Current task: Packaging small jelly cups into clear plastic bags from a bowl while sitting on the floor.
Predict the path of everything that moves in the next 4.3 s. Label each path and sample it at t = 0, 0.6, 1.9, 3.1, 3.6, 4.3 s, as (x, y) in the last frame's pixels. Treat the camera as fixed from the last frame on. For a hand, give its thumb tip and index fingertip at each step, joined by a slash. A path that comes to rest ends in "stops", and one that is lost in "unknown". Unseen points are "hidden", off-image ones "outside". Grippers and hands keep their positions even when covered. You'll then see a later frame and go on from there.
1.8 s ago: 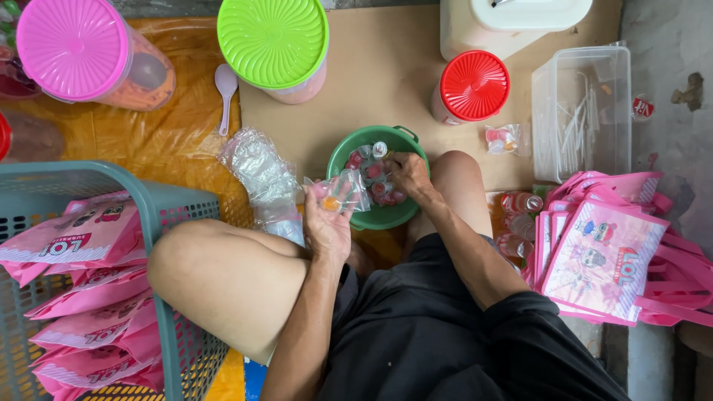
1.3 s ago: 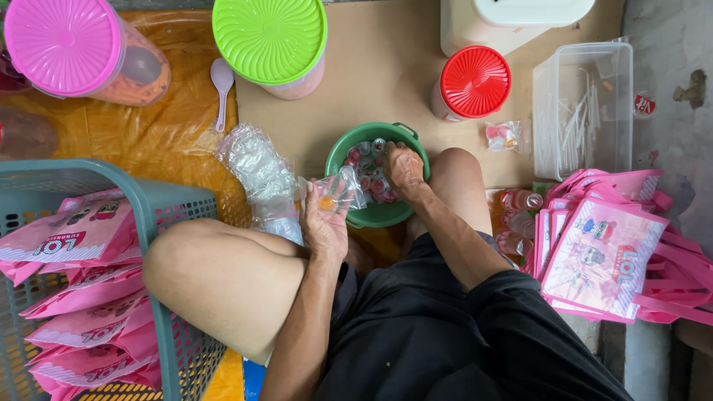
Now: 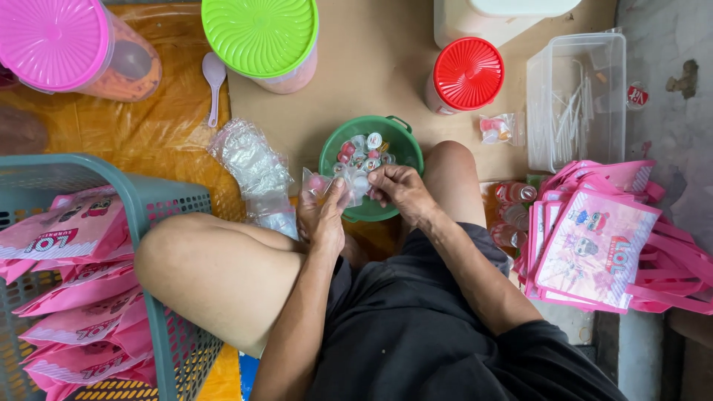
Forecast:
white jelly cup: (360, 183) (344, 181) hidden hidden hidden hidden
left hand: (342, 179)/(319, 177) (346, 177)/(320, 170) (340, 179)/(307, 168) (346, 180)/(318, 172) (353, 182)/(329, 171) (329, 174)/(318, 168)
right hand: (369, 177)/(369, 187) (350, 185)/(352, 181) (363, 185)/(361, 174) (384, 174)/(386, 165) (375, 174)/(376, 167) (347, 188)/(349, 177)

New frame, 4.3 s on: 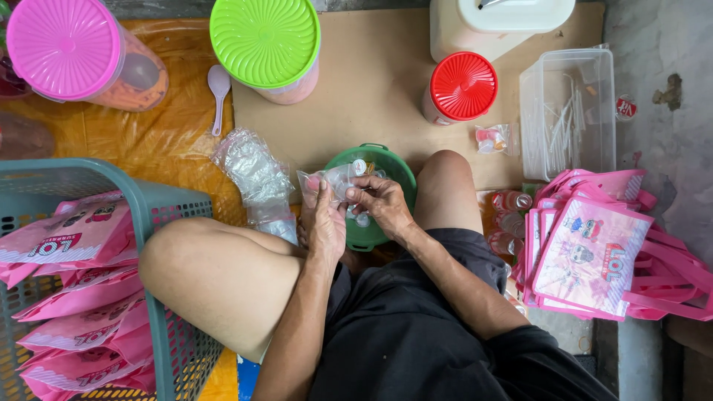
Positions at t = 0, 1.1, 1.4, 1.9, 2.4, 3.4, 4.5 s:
clear plastic bag: (328, 184) (382, 200) (387, 198) (392, 198) (398, 198) (395, 198) (385, 202)
left hand: (329, 178)/(318, 172) (384, 187)/(380, 186) (388, 185)/(388, 187) (391, 181)/(391, 182) (403, 187)/(393, 181) (389, 194)/(371, 176) (387, 201)/(371, 184)
right hand: (346, 191)/(348, 181) (394, 182)/(404, 168) (399, 181)/(407, 169) (402, 181)/(411, 169) (395, 191)/(406, 176) (406, 188)/(416, 172) (389, 203)/(394, 186)

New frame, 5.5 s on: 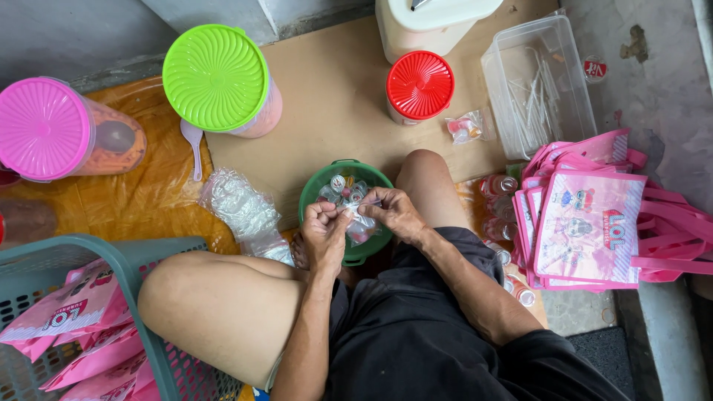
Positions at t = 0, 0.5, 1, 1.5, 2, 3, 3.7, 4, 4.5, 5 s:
clear plastic bag: (356, 221) (354, 226) (353, 228) (362, 223) (480, 151) stops
green plastic bowl: (348, 211) (348, 211) (348, 211) (348, 211) (348, 211) (348, 209) (347, 185) stops
left hand: (347, 210)/(331, 206) (339, 205)/(326, 205) (343, 209)/(324, 207) (344, 206)/(323, 207) (329, 204)/(314, 212) (325, 217)/(324, 233) (219, 283)/(223, 239) (217, 302)/(229, 306) (250, 285)/(237, 281) (243, 265)/(244, 268)
right hand: (357, 212)/(359, 208) (353, 201)/(356, 209) (353, 199)/(358, 212) (354, 225)/(357, 212) (490, 146)/(491, 155) (377, 193)/(376, 186) (391, 187)/(395, 170) (384, 180)/(388, 170) (385, 190)/(390, 177) (385, 196)/(393, 182)

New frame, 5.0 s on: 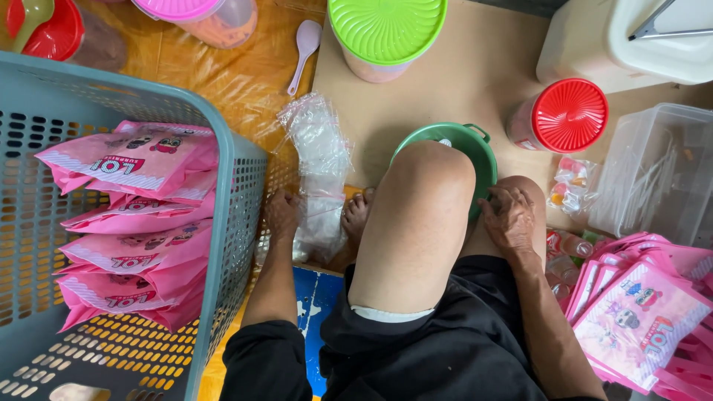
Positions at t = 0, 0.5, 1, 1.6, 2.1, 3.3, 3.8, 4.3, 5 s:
clear plastic bag: hidden hidden hidden hidden hidden (314, 208) (355, 177) (479, 201) (430, 202)
left hand: (296, 197)/(294, 200) (297, 217)/(284, 204) (283, 226)/(282, 219) (332, 244)/(331, 235) (323, 242)/(325, 238) (323, 218)/(321, 218) (343, 172)/(352, 171) (477, 170)/(470, 150) (442, 203)/(421, 199)
right hand: (476, 202)/(489, 192) (473, 202)/(487, 190) (473, 203)/(486, 192) (485, 211)/(494, 202) (478, 207)/(490, 207) (473, 206)/(483, 193) (485, 186)/(485, 166) (489, 218)/(492, 196) (436, 216)/(445, 198)

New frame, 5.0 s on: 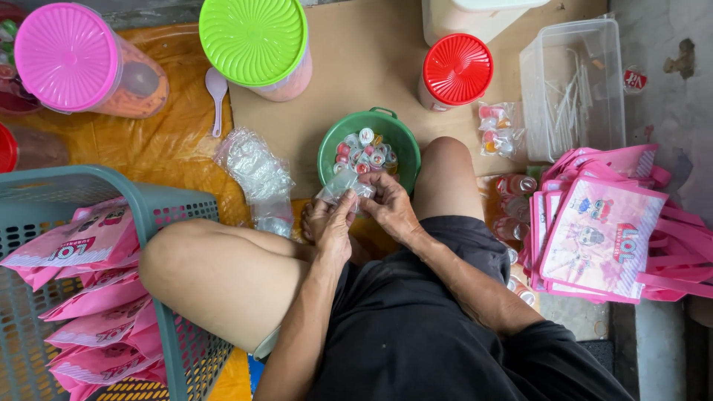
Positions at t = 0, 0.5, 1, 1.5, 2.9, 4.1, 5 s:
clear plastic bag: (344, 190) (320, 188) (322, 181) (321, 182) (319, 178) (321, 176) (325, 169)
orange jelly cup: (371, 150) (371, 150) (367, 144) (359, 156) hidden (317, 173) (320, 165)
red jelly cup: hidden hidden hidden hidden hidden (383, 162) (345, 174)
left hand: (354, 187)/(340, 190) (321, 179)/(322, 186) (312, 173)/(321, 180) (311, 175)/(322, 179) (316, 172)/(322, 169) (335, 173)/(325, 174) (327, 170)/(325, 163)
right hand: (352, 201)/(356, 183) (373, 161)/(372, 154) (380, 144)/(376, 144) (372, 162)/(372, 160) (379, 184)/(383, 177) (377, 170)/(373, 149) (348, 180)/(346, 167)

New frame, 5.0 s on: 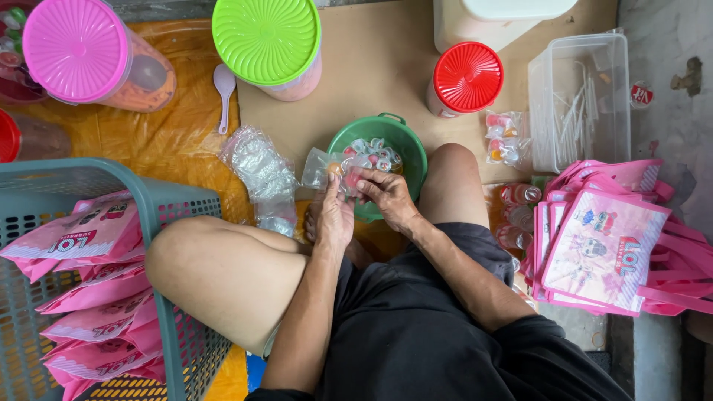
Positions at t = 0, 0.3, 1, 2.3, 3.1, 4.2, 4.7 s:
clear plastic bag: (333, 172) (341, 171) (349, 175) (330, 179) (332, 177) (324, 174) (326, 176)
green plastic bowl: (375, 168) (375, 168) (375, 168) (375, 168) (375, 168) (373, 172) (371, 184)
orange jelly cup: (333, 169) (340, 165) (334, 167) (313, 178) (316, 174) (304, 172) (308, 174)
red jelly cup: (353, 178) (355, 179) hidden (317, 190) (324, 186) (308, 183) (316, 186)
left hand: (336, 173)/(334, 166) (347, 176)/(337, 166) (347, 175)/(336, 168) (336, 175)/(318, 179) (346, 171)/(323, 170) (319, 168)/(310, 173) (340, 174)/(317, 170)
right hand: (356, 184)/(354, 170) (362, 179)/(364, 175) (374, 195)/(355, 191) (355, 183)/(371, 165) (360, 181)/(352, 175) (350, 195)/(354, 182) (362, 186)/(362, 175)

